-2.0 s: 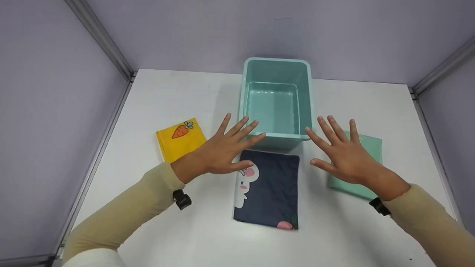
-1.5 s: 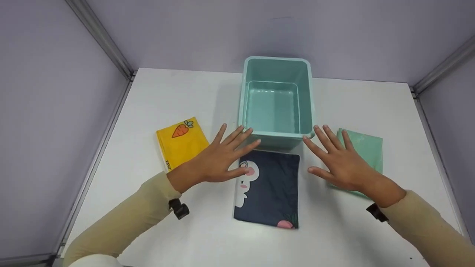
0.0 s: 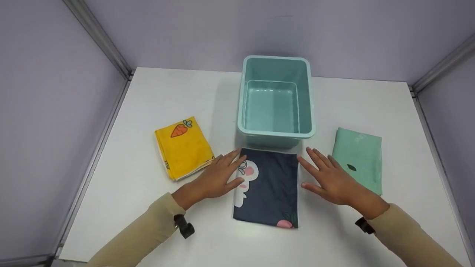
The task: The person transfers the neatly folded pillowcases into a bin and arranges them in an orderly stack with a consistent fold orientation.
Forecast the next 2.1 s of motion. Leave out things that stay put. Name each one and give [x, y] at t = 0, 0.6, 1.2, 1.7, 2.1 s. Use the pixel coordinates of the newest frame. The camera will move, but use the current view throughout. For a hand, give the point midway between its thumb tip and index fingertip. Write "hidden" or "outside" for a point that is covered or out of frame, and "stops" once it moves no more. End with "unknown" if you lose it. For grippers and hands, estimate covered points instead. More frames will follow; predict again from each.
left hand: [245, 167] [245, 168] [249, 173] [253, 179] [253, 175]

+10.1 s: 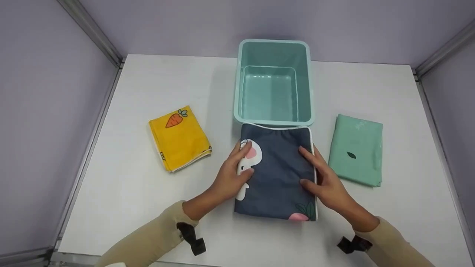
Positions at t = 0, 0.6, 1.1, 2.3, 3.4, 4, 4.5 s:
navy pillowcase with rabbit print: [276, 173] [277, 168] [278, 162] [283, 142] [284, 117] [282, 106] [281, 97]
left hand: [252, 155] [252, 149] [253, 143] unknown
right hand: [299, 162] [302, 157] [303, 153] [309, 134] [309, 109] [307, 97] [306, 86]

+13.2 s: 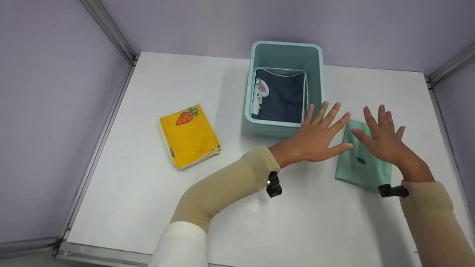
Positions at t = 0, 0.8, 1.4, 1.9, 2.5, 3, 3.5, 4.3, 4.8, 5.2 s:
left hand: [348, 129] [364, 154] [353, 152] [354, 150] [353, 155] [351, 152] [352, 152] [346, 151] [346, 151] [346, 147]
right hand: [358, 118] [367, 132] [370, 138] [376, 141] [383, 143] [386, 145] [387, 147] [375, 147] stops

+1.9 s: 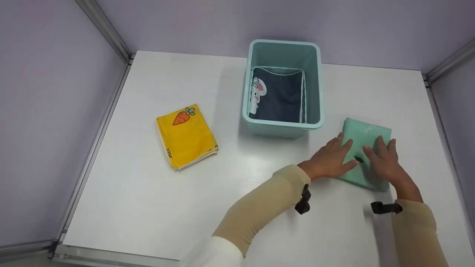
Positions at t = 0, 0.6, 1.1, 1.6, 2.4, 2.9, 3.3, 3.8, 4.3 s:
mint green pillowcase with leaf print: [363, 154] [363, 154] [363, 155] [362, 157] [357, 156] stops
left hand: [352, 149] [351, 154] [349, 151] [350, 151] [344, 150] stops
right hand: [374, 140] [381, 142] [384, 143] [384, 146] [373, 146] [370, 148] [371, 148] [369, 147] [363, 151]

